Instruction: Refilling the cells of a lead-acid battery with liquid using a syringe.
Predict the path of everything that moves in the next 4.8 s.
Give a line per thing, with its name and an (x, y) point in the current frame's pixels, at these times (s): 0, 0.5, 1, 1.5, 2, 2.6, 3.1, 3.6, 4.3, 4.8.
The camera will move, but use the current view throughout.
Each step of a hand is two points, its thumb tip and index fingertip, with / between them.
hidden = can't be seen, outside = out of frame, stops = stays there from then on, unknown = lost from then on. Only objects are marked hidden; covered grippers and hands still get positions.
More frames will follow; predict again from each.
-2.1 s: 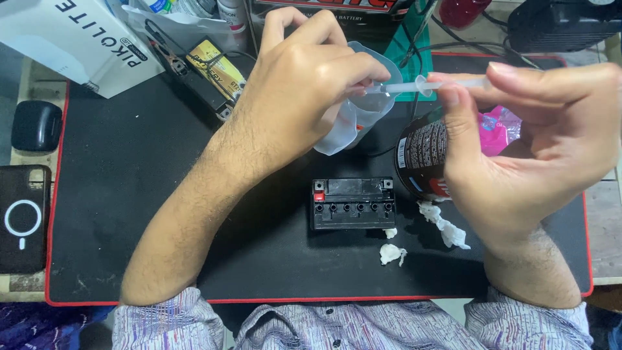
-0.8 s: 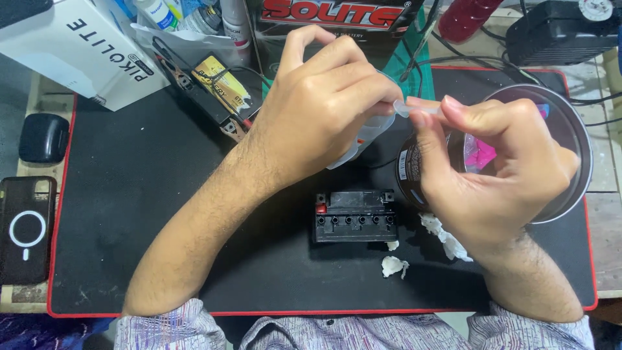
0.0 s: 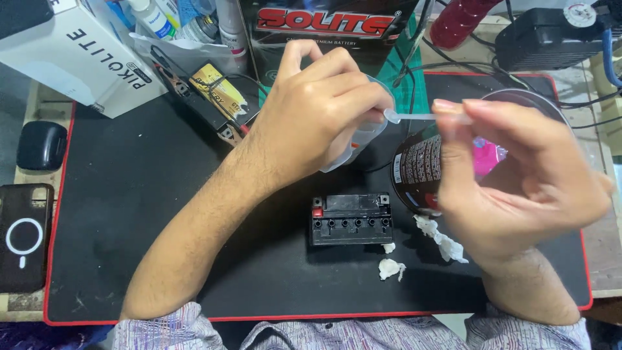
left hand: (380, 101)/(379, 110) (381, 102)/(381, 109) (377, 102)/(380, 112) (384, 104)/(386, 110) (390, 110)/(389, 115) (388, 98)/(380, 109) (382, 99)/(376, 107) (385, 107)/(381, 112) (375, 110)/(373, 117) (372, 112)/(372, 123)
right hand: (442, 102)/(467, 108) (442, 105)/(452, 124) (449, 109)/(458, 133) (441, 98)/(462, 100) (449, 104)/(458, 110) (431, 103)/(450, 103) (425, 115)/(453, 114) (433, 111)/(455, 99) (430, 111)/(443, 118) (437, 116)/(449, 114)

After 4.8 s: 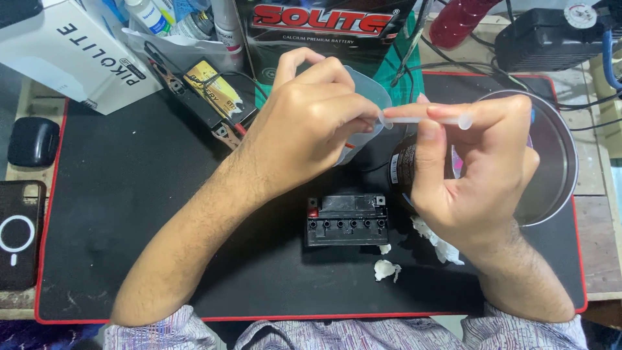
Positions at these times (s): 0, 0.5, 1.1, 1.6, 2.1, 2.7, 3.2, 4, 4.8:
clear plastic syringe: (395, 120) (393, 119) (402, 110) (416, 111) (534, 166) (445, 226) (438, 270) (425, 256) (423, 251)
left hand: (369, 112)/(369, 123) (368, 108)/(368, 123) (369, 96)/(382, 65) (378, 93)/(387, 63) (373, 273)/(370, 185) (323, 274)/(300, 201) (329, 260)/(308, 184) (326, 255)/(308, 184) (326, 255)/(308, 184)
right hand: (434, 117)/(447, 116) (427, 118)/(432, 117) (441, 107)/(445, 108) (462, 118)/(462, 120) outside/(600, 145) (489, 217)/(455, 213) outside/(463, 254) (421, 317)/(449, 245) (416, 307)/(449, 241)

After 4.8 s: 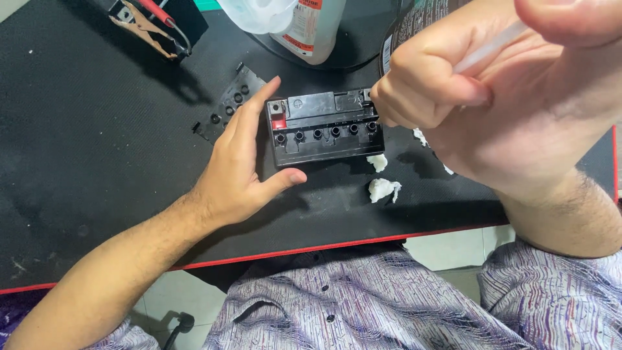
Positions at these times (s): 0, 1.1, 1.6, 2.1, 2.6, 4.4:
clear plastic syringe: (465, 64) (426, 74) (424, 77) (428, 79) (404, 92) hidden

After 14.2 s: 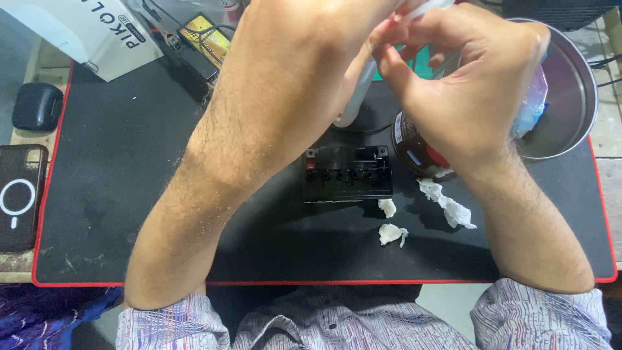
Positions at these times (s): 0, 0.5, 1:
clear plastic syringe: (400, 19) (391, 30) (391, 38)
right hand: (384, 35)/(386, 39) (385, 37)/(387, 27) (390, 44)/(396, 51)

